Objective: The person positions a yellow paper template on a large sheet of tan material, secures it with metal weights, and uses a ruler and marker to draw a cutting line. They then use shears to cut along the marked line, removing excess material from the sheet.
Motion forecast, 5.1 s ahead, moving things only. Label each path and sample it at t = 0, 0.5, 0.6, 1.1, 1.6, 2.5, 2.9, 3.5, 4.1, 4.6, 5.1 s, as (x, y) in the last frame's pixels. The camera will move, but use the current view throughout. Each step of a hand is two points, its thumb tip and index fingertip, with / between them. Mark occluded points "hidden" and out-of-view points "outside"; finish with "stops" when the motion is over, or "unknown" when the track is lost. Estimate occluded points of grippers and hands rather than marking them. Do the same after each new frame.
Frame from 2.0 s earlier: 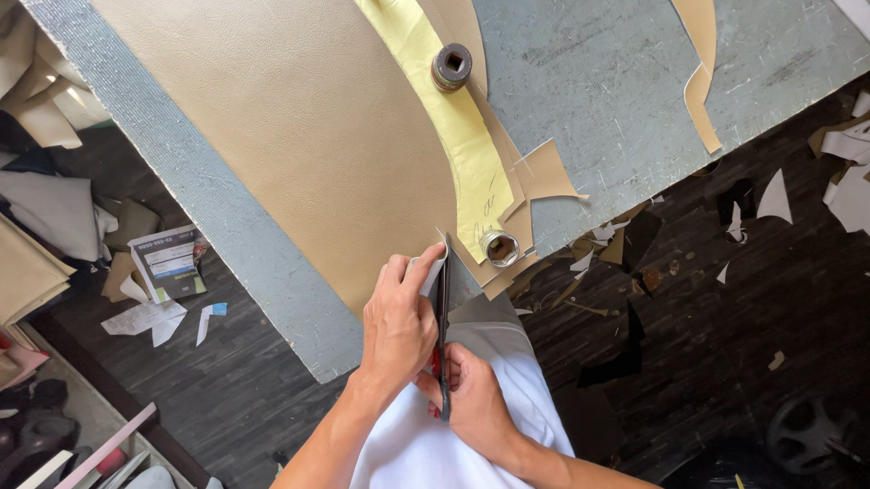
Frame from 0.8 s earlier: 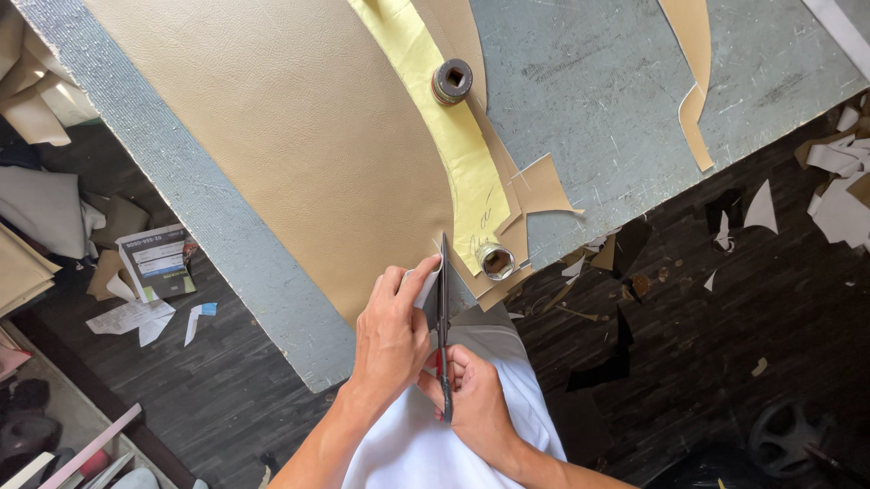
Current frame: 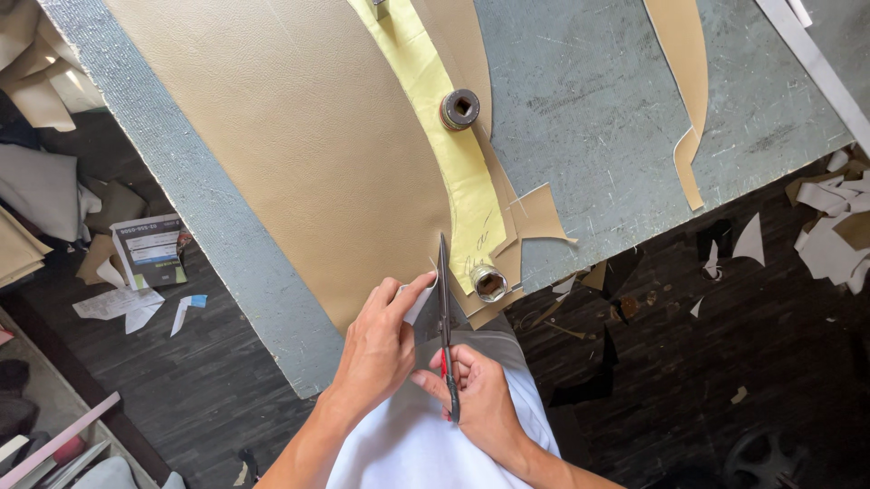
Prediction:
black shears with red handle trim: (446, 327) (452, 312) (453, 308) (463, 287) (467, 263) (467, 236) (469, 229) (468, 219) (462, 204) (456, 189) (449, 175)
large tan leather sheet: (326, 149) (328, 146) (328, 149) (338, 140) (346, 127) (350, 132) (356, 130) stops
left hand: (399, 329)/(428, 273) (400, 326)/(429, 271) (401, 325)/(429, 270) (407, 320)/(431, 264) (411, 311)/(433, 256) (416, 310)/(431, 252) (416, 309)/(430, 250) (415, 306)/(431, 248) stops
right hand: (417, 381)/(433, 374) (427, 367)/(443, 361) (429, 363)/(445, 355) (442, 344)/(458, 338) (451, 321)/(466, 318) (458, 288)/(470, 287) (459, 285)/(472, 282) (458, 273)/(471, 271) (457, 257)/(469, 254) (452, 240)/(463, 236) (444, 226)/(455, 221)

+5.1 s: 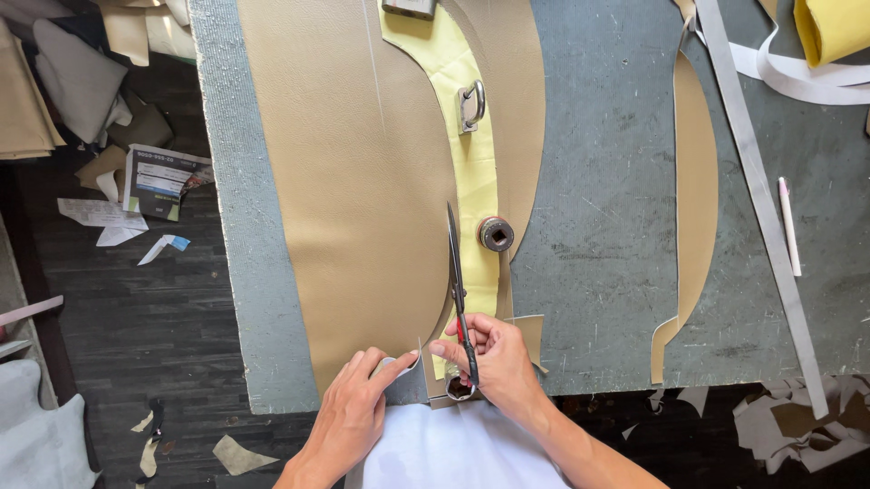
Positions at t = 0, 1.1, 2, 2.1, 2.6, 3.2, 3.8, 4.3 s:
black shears with red handle trim: (459, 293) (458, 252) (462, 227) (463, 223) (464, 201) (464, 175) (465, 158) (471, 144)
large tan leather sheet: (394, 211) (394, 198) (398, 197) stops
right hand: (434, 346)/(447, 337) (435, 306)/(447, 300) (441, 278)/(455, 278) (442, 272)/(456, 275) (445, 252)/(461, 256) (449, 229)/(468, 235) (452, 213)/(472, 217) (462, 200)/(480, 193)

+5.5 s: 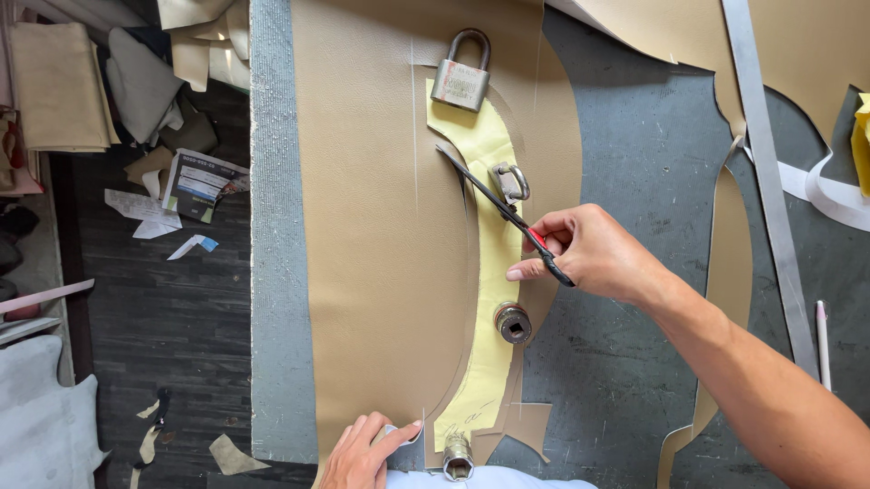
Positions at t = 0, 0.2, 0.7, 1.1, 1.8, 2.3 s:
black shears with red handle trim: (507, 213) (513, 208) (507, 192) (505, 186) (499, 179) (475, 243)
large tan leather sheet: (421, 254) (425, 254) (422, 251) (422, 251) (420, 249) (377, 199)
small silver padlock: (510, 183) (513, 180) (503, 162) (501, 152) (496, 145) (503, 142)
left hand: (377, 452)/(414, 425) (376, 453)/(414, 426) (378, 452)/(414, 425) (377, 452)/(414, 426) (375, 451)/(412, 421) (312, 437)/(295, 404)
right hand: (509, 277)/(539, 267) (514, 274)/(546, 263) (518, 260)/(541, 242) (514, 251)/(542, 234) (511, 240)/(536, 222) (457, 294)/(475, 289)

